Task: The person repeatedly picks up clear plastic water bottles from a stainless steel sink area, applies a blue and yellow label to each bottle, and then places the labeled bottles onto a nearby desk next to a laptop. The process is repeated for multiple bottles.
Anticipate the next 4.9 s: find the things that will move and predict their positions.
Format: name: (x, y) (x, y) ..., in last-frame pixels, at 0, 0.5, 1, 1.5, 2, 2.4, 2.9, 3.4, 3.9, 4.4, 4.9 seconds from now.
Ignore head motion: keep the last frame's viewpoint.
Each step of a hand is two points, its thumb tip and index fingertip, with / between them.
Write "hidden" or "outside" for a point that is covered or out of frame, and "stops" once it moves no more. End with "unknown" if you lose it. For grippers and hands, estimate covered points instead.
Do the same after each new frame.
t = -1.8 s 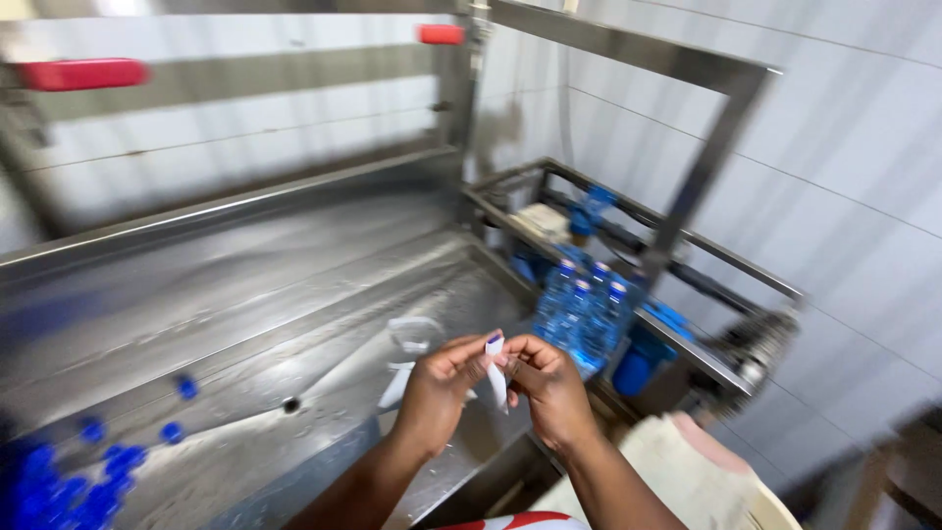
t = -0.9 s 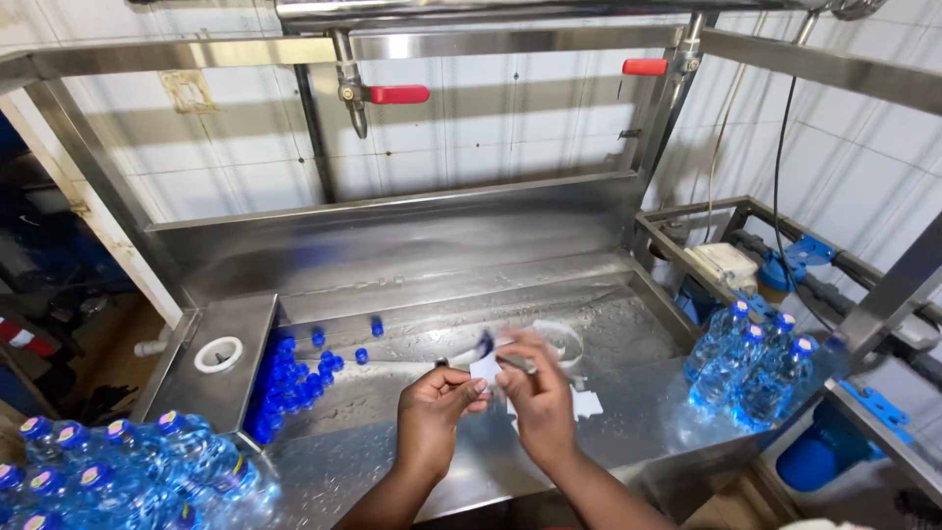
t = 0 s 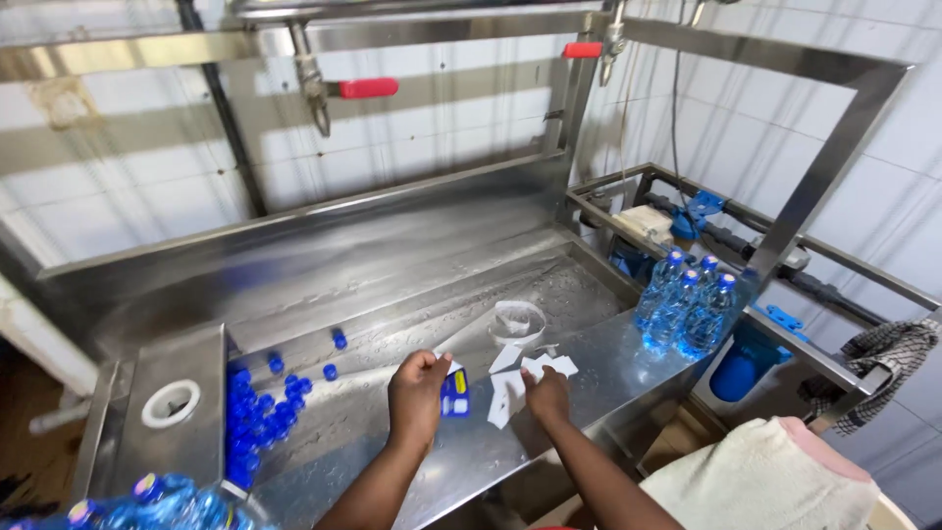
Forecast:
clear water bottle with blue cap: (670, 314) (670, 314) (655, 318) (599, 318) (494, 293) (468, 302) (450, 308) (455, 308) (419, 311) stops
blue and yellow label: (455, 392) (604, 352) (766, 396) (674, 378) (513, 358) (484, 361) (470, 367) (477, 366) (449, 374) stops
left hand: (447, 354)/(439, 377) (568, 336)/(567, 337) (665, 342)/(632, 317) (581, 319)/(592, 315) (471, 292)/(503, 293) (443, 300)/(482, 298) (423, 306)/(463, 300) (428, 304)/(450, 297) (392, 312)/(438, 305) (393, 317)/(438, 306) (403, 314)/(452, 300)
right hand: (524, 365)/(544, 365) (614, 362)/(626, 355) (792, 412)/(792, 410) (701, 374)/(702, 375) (544, 345)/(545, 347) (514, 344)/(517, 346) (494, 349)/(498, 350) (499, 349)/(503, 351) (473, 348)/(480, 351) (474, 347)/(480, 350) (488, 346)/(483, 352)

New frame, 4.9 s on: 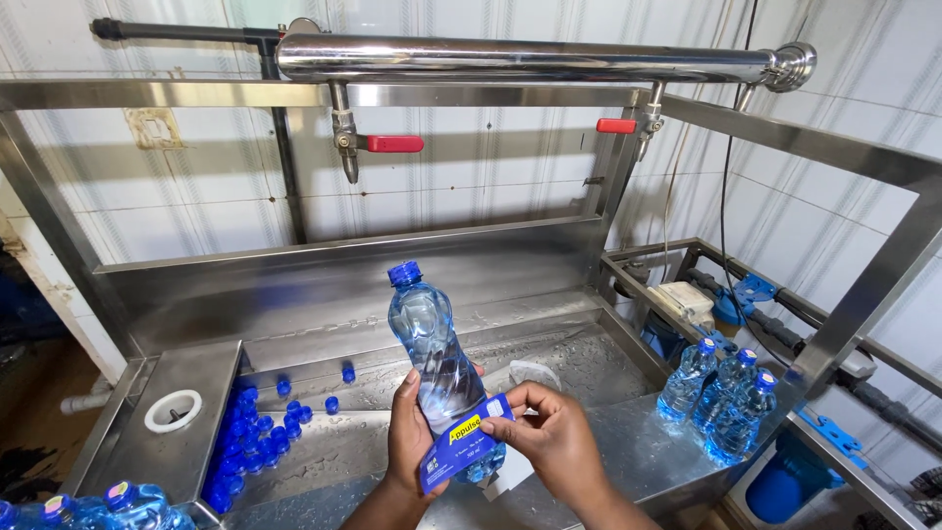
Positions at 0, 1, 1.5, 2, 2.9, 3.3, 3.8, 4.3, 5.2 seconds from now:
clear water bottle with blue cap: (443, 374) (473, 375) (347, 453) outside hidden hidden hidden hidden hidden
blue and yellow label: (464, 440) (487, 431) hidden hidden hidden hidden hidden hidden hidden
left hand: (425, 366)/(476, 358) (487, 394)/(444, 358) (371, 452)/(312, 415) outside (351, 484)/(338, 386) outside/(620, 509) outside outside/(666, 512) (661, 449)/(652, 434)
right hand: (507, 413)/(501, 419) (496, 366)/(468, 371) (387, 488)/(378, 460) outside (439, 383)/(478, 327) outside unknown

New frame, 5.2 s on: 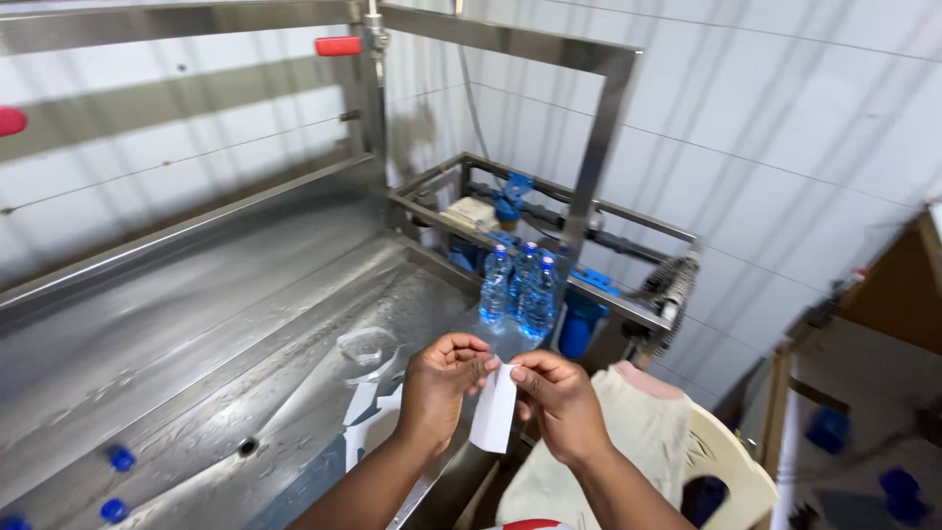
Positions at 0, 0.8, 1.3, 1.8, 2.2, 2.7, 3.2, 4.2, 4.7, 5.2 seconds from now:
clear water bottle with blue cap: (495, 286) (495, 286) (495, 286) (495, 286) (495, 286) (495, 286) (492, 294) (310, 368) (337, 363) (333, 370)
blue and yellow label: (495, 406) (476, 322) (457, 338) (458, 358) (444, 337) (554, 313) (602, 332) (369, 426) (385, 424) (381, 434)
white label backing paper: (495, 406) (458, 333) (437, 349) (432, 349) (450, 382) (457, 375) stops
left hand: (496, 359)/(485, 349) (438, 339)/(436, 335) (434, 353)/(429, 349) (427, 368)/(428, 375) (404, 331)/(410, 332) (525, 317)/(511, 325) (501, 301)/(488, 295) (295, 369)/(299, 349) (317, 363)/(323, 336) (312, 371)/(328, 354)
right hand: (512, 371)/(509, 372) (468, 315)/(460, 322) (448, 332)/(429, 304) (430, 325)/(421, 339) (449, 340)/(442, 330) (525, 344)/(530, 349) (592, 367)/(594, 359) (383, 395)/(390, 394) (399, 390)/(404, 389) (386, 402)/(394, 397)

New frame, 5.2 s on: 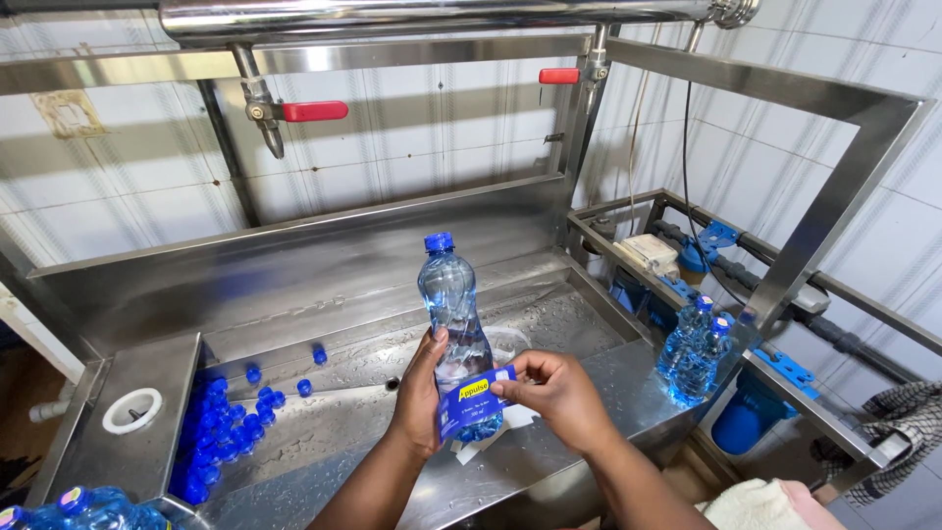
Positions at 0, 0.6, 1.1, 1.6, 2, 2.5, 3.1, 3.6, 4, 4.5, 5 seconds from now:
clear water bottle with blue cap: (458, 337) (420, 349) (398, 388) (231, 487) outside outside outside hidden hidden hidden hidden
blue and yellow label: (474, 400) (454, 407) (431, 431) hidden hidden hidden hidden hidden hidden hidden hidden
left hand: (444, 334)/(461, 327) (415, 353)/(423, 327) (422, 399)/(373, 335) (288, 478)/(242, 440) outside outside outside (557, 528)/(551, 502) outside outside outside
right hand: (493, 386)/(501, 386) (470, 358)/(451, 345) (428, 381)/(434, 376) (301, 494)/(284, 465) outside outside (292, 519)/(283, 502) outside/(707, 456) unknown

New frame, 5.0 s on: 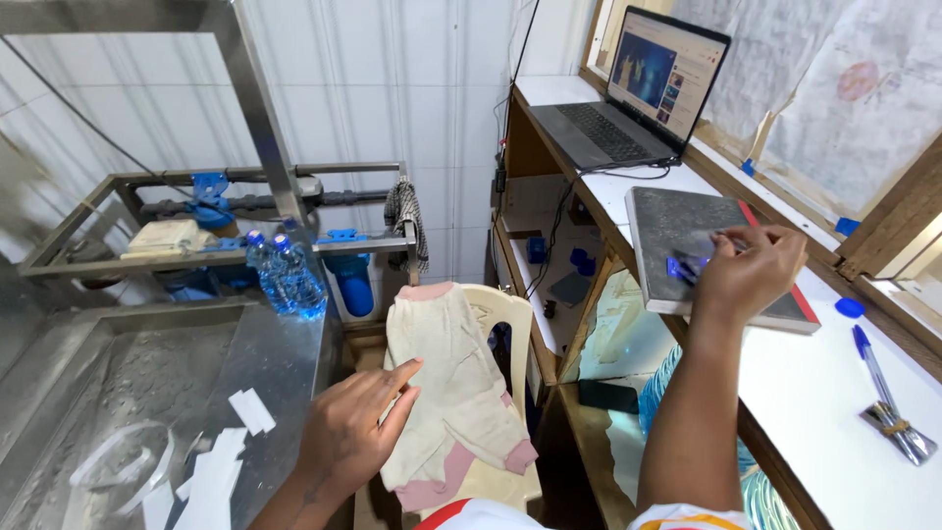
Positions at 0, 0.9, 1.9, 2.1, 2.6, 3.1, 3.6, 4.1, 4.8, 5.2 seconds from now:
clear water bottle with blue cap: (299, 278) (299, 278) (299, 278) (299, 278) (299, 278) (299, 278) (297, 298) (136, 395) (5, 483) (36, 478)
blue and yellow label: (706, 258) (216, 292) (133, 363) (161, 347) (175, 354) (312, 259) (396, 248) (250, 333) (128, 478) (152, 471)
white label backing paper: hidden (239, 345) (159, 405) (176, 397) (244, 416) (243, 401) stops
left hand: (415, 391)/(419, 361) (241, 349)/(241, 346) (166, 412)/(157, 415) (177, 401)/(178, 406) (137, 395)/(156, 400) (263, 338)/(267, 346) (317, 301)/(281, 308) (110, 406)/(163, 383) outside (39, 468)/(18, 457)
right hand: (722, 235)/(727, 234) (242, 349)/(231, 344) (175, 415)/(150, 403) (182, 383)/(159, 391) (204, 401)/(205, 400) (331, 303)/(331, 301) (414, 294)/(413, 287) (278, 369)/(279, 362) (171, 464)/(177, 452) (191, 457)/(195, 444)

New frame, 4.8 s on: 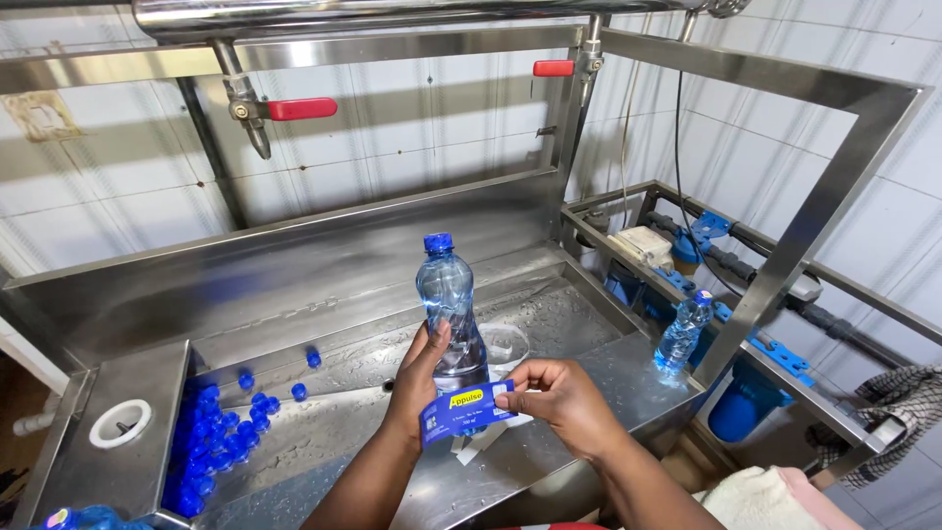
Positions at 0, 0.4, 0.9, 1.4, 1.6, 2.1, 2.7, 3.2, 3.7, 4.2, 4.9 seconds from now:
clear water bottle with blue cap: (453, 331) (460, 340) (450, 349) (457, 352) (455, 353) (457, 361) (440, 397) (358, 407) (208, 506) (128, 512) hidden
blue and yellow label: (467, 409) (478, 423) (475, 419) (476, 418) (476, 418) (463, 420) (457, 440) hidden hidden hidden hidden
left hand: (444, 323)/(450, 309) (467, 336)/(470, 319) (464, 342)/(460, 319) (469, 344)/(466, 321) (467, 344)/(467, 323) (455, 348)/(467, 337) (463, 376)/(451, 347) (395, 381)/(329, 373) (148, 514)/(39, 485) (88, 485)/(63, 467) outside
right hand: (498, 400)/(507, 397) (507, 409)/(516, 405) (505, 401)/(515, 406) (508, 399)/(517, 404) (506, 401)/(513, 404) (502, 388)/(478, 372) (444, 381)/(428, 378) (400, 427)/(413, 378) outside/(226, 487) outside/(170, 510) outside

